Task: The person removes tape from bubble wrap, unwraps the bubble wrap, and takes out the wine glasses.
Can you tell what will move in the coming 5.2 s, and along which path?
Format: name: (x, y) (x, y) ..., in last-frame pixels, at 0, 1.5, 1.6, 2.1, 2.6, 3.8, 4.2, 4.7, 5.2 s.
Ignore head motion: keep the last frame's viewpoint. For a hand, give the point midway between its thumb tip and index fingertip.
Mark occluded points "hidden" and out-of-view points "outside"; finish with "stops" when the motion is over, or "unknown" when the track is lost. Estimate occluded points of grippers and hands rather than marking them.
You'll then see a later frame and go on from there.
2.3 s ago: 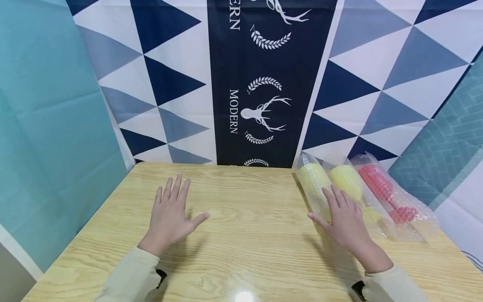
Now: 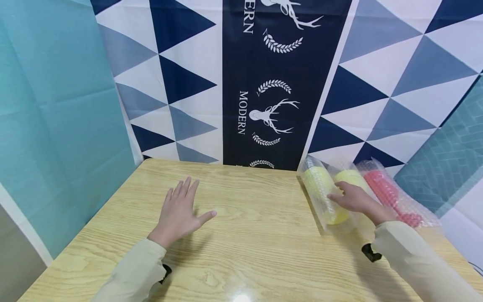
yellow plastic wine glass: (325, 194) (319, 193) (317, 193) (310, 195) (300, 199) (279, 201) (273, 201) (268, 201) (266, 200)
clear bubble wrap sheet: (325, 195) (317, 194) (316, 194) (309, 196) (300, 201) (279, 203) (273, 202) (268, 201) (267, 202)
left hand: (213, 196) (222, 176) (226, 173) (236, 167) (237, 167) (255, 176) (260, 182) (261, 192) (267, 202)
right hand: (340, 190) (332, 192) (332, 191) (325, 195) (316, 199) (294, 204) (289, 204) (284, 204) (280, 206)

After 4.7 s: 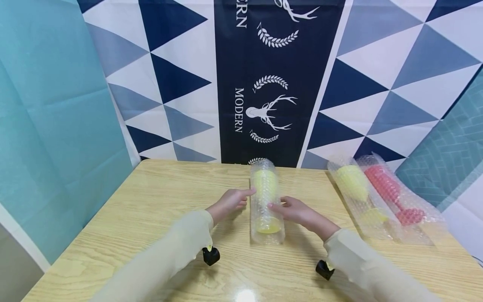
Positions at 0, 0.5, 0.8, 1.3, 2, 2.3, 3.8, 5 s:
left hand: (259, 192) (265, 201) (267, 204) (268, 206) (264, 209) stops
right hand: (283, 203) (279, 205) (279, 204) (279, 205) (273, 208) (272, 210) (278, 197) (266, 180)

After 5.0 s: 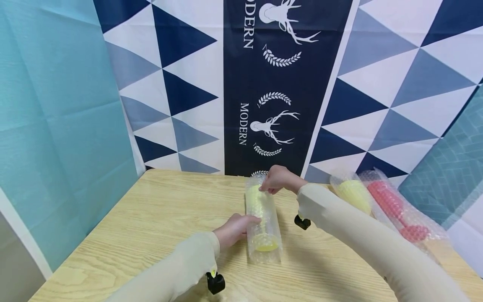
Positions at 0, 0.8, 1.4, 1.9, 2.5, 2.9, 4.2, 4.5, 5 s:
right hand: (269, 191) (265, 186) (261, 187) (259, 190) (263, 190) (266, 188) (265, 184) stops

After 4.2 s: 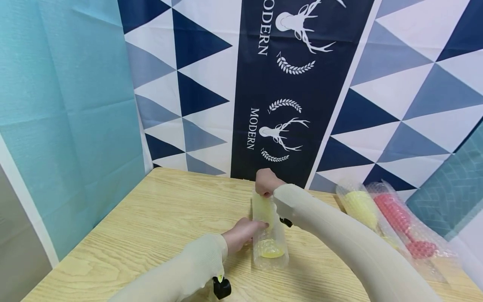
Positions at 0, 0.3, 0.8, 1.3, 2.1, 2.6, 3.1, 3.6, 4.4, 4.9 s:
clear bubble wrap sheet: (269, 224) (268, 224) (269, 225) (271, 226) (272, 227) (271, 228) (272, 228) (278, 228) (286, 230) (285, 230)
right hand: (273, 189) (272, 189) (274, 187) (279, 188) (285, 186) (286, 191) (286, 195) (293, 198) (315, 211) (323, 217)

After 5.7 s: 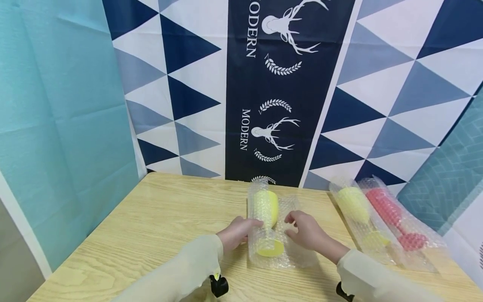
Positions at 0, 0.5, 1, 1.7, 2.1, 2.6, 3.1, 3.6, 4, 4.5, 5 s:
clear bubble wrap sheet: (278, 226) (275, 225) (274, 225) (274, 225) (272, 225) (270, 226) stops
left hand: (262, 222) (264, 224) (262, 224) (257, 223) (260, 225) (252, 216) (263, 224) (258, 242) (252, 246) (244, 247) (240, 247)
right hand: (294, 228) (286, 248) (287, 251) (300, 253) (301, 255) (301, 254) (300, 254) (301, 254) stops

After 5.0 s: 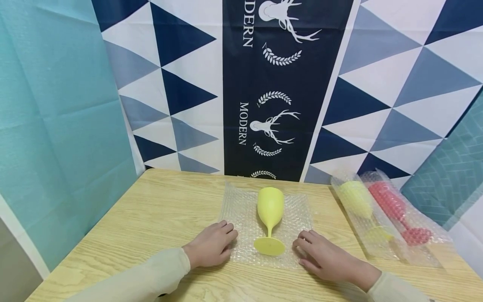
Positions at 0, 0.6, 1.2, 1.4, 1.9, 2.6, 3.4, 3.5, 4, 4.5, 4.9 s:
left hand: (239, 245) (239, 247) (237, 248) (237, 248) (239, 246) (256, 218) (270, 196) (272, 194) (281, 193) (284, 192) (287, 194)

